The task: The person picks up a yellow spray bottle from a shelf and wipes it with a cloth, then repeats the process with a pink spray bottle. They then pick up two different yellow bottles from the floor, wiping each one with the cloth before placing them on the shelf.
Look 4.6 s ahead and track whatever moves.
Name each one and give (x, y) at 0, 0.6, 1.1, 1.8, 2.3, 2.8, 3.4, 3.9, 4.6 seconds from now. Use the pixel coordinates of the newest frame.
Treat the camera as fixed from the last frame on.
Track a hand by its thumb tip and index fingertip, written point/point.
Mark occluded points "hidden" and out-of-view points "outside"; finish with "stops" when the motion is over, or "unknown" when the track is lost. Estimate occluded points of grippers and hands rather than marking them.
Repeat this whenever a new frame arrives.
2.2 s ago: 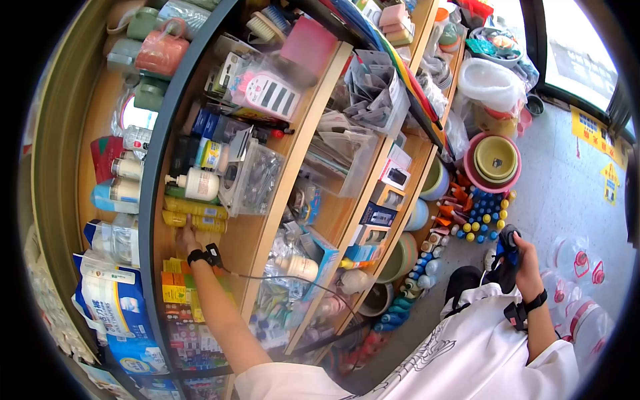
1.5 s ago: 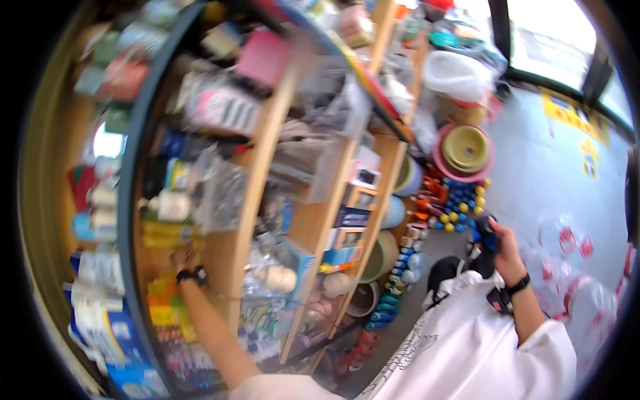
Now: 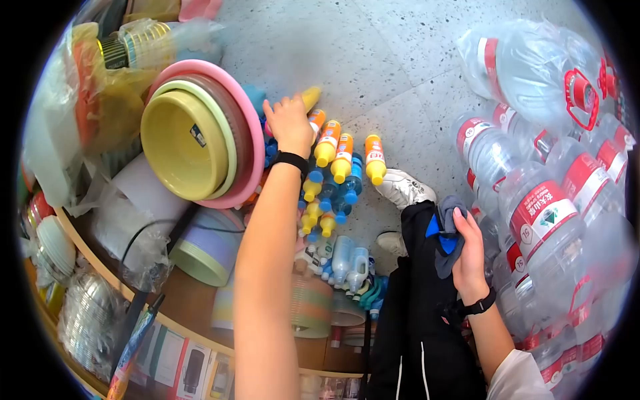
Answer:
yellow spray can: (308, 98) (328, 114) hidden hidden hidden hidden hidden hidden hidden
gray and blue cloth: (446, 235) (453, 282) hidden hidden hidden hidden hidden hidden hidden
left hand: (294, 113)/(297, 97) (320, 138)/(309, 109) unknown
right hand: (461, 208)/(452, 203) (472, 250)/(457, 240) unknown

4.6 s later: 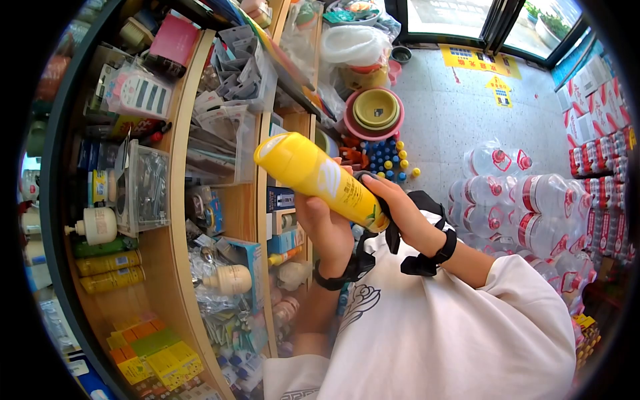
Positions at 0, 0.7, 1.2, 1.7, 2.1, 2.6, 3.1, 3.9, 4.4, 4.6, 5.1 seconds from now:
yellow spray can: (322, 181) (345, 153) (339, 150) (318, 156) (338, 141) (302, 173) (324, 155) (315, 177) (327, 158) (318, 159) (313, 179)
gray and blue cloth: (382, 205) (380, 155) (374, 169) (361, 181) (372, 157) (383, 194) (353, 208) (371, 239) (351, 247) (354, 233) (345, 221)
left hand: (307, 205)/(314, 156) (374, 197)/(329, 157) (361, 195)/(317, 151) (303, 192)/(322, 158) (344, 181)/(336, 150) (285, 191)/(300, 160) (318, 193)/(336, 168) (306, 193)/(320, 164) (335, 200)/(337, 171) (329, 202)/(329, 173) (324, 213)/(314, 175)
right hand: (368, 174)/(353, 177) (359, 173)/(369, 126) (358, 174)/(364, 144) (339, 206)/(348, 160) (345, 181)/(363, 128) (369, 208)/(379, 172) (354, 199)/(366, 174) (358, 270)/(378, 241) (356, 184)/(350, 182) (341, 186)/(360, 176) (332, 211)/(340, 158)

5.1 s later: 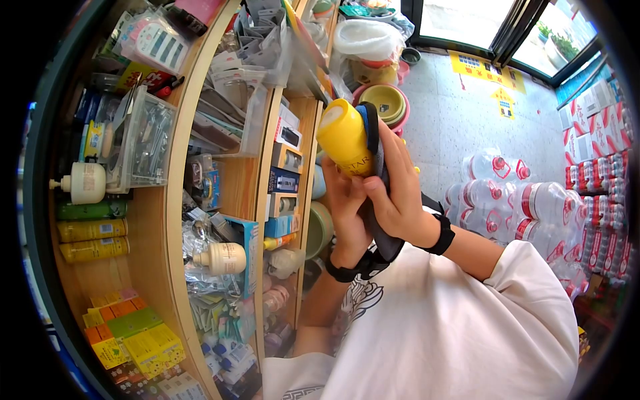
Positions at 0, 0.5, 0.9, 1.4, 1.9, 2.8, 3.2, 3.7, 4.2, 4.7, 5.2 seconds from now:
yellow spray can: (345, 138) (338, 124) (306, 131) (310, 133) (340, 156) (361, 186) (334, 187) (282, 198) (135, 292) (108, 283) (97, 272)
gray and blue cloth: (377, 185) (371, 164) (364, 165) (375, 170) (388, 192) (391, 215) (387, 206) (369, 206) (377, 192) (380, 186) (381, 180)
left hand: (357, 173)/(342, 138) (354, 166)/(334, 130) (305, 163)/(313, 124) (321, 174)/(323, 125) (365, 189)/(323, 129) (389, 198)/(336, 161) (366, 203)/(316, 169) (306, 211)/(253, 184) (96, 288)/(104, 270) (84, 274)/(87, 275) (80, 259)/(80, 271)
right hand: (363, 174)/(378, 118) (367, 191)/(357, 170) (364, 192)/(350, 178) (369, 197)/(359, 188) (398, 137)/(372, 141) (379, 152)/(365, 162) (373, 156)/(361, 171) (361, 167)/(347, 172) (372, 150)/(359, 153) (371, 145)/(361, 149) (374, 137)/(365, 141)

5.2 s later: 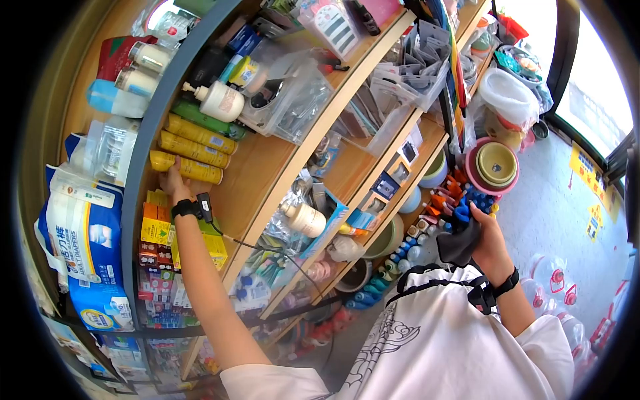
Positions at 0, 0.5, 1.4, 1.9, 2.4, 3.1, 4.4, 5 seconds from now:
pink spray can: hidden hidden hidden hidden (497, 198) (497, 198) (522, 227) (505, 236)
gray and blue cloth: (459, 237) (466, 232) (508, 240) (520, 289) (507, 277) (504, 255) (538, 245) (530, 213)
left hand: (178, 152)/(170, 159) (181, 154)/(177, 154) (179, 180)/(185, 175) (462, 218)/(463, 210) (471, 243)/(470, 242) (506, 200)/(493, 190) (522, 230)/(526, 217) (515, 241)/(516, 209)
right hand: (473, 202)/(466, 201) (481, 201)/(473, 198) (522, 240)/(519, 221) (536, 282)/(538, 277) (513, 274)/(511, 271) (508, 254)/(505, 253) (540, 243)/(543, 243) (531, 219)/(527, 207)

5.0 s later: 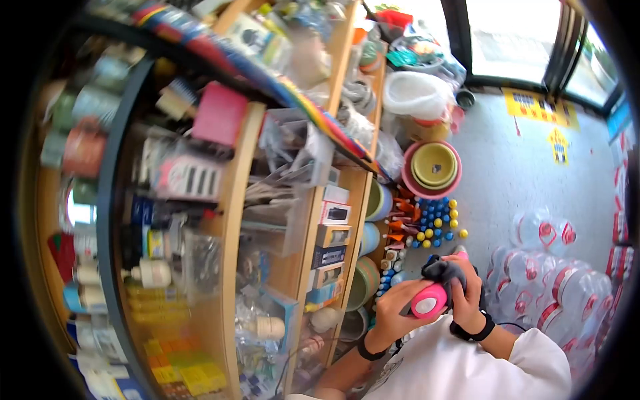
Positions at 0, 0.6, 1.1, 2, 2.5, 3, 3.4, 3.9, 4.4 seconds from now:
pink spray can: (432, 297) (375, 300) (358, 303) (356, 267) (397, 260) (368, 268) (369, 274) (379, 272) (382, 277)
gray and blue cloth: (447, 274) (407, 283) (399, 309) (396, 305) (381, 299) (415, 258) (434, 268) (418, 272) (409, 264)
left hand: (439, 305)/(428, 280) (378, 315)/(361, 287) (347, 308)/(331, 271) (368, 307)/(350, 282) (411, 295)/(375, 276) (383, 297)/(355, 278) (377, 298)/(358, 280) (385, 298)/(366, 280) (386, 300)/(370, 283)
right hand: (449, 281)/(443, 268) (402, 270)/(391, 264) (385, 336)/(362, 296) (394, 290)/(383, 275) (397, 297)/(386, 301) (430, 235)/(420, 220) (428, 231)/(416, 222) (414, 248)/(411, 243) (406, 239)/(403, 252)

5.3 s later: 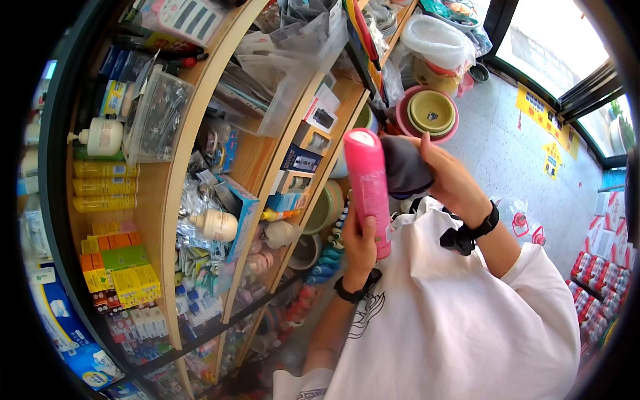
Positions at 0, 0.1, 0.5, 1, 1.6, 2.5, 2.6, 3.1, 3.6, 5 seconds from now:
pink spray can: (369, 190) (368, 186) (353, 185) (365, 178) (380, 226) (370, 111) (379, 103) (388, 93) (396, 170) (399, 32)
gray and blue cloth: (405, 167) (399, 159) (413, 168) (444, 184) (396, 177) (384, 164) (385, 164) (392, 130) (401, 109) (416, 108)
left hand: (373, 214)/(360, 190) (366, 206)/(368, 190) (345, 206)/(360, 191) (362, 194)/(360, 171) (373, 183)/(385, 178) (365, 172)/(368, 143) (365, 168)/(371, 137) (387, 174)/(363, 133) (362, 164)/(416, 189) (320, 163)/(342, 167)
right hand: (423, 132)/(392, 136) (412, 176)/(393, 136) (419, 160)/(418, 156) (424, 206)/(442, 174) (381, 129)/(379, 122) (383, 163)/(383, 116) (384, 168)/(380, 123) (362, 132)/(399, 80) (403, 94)/(372, 80) (393, 101)/(398, 69)

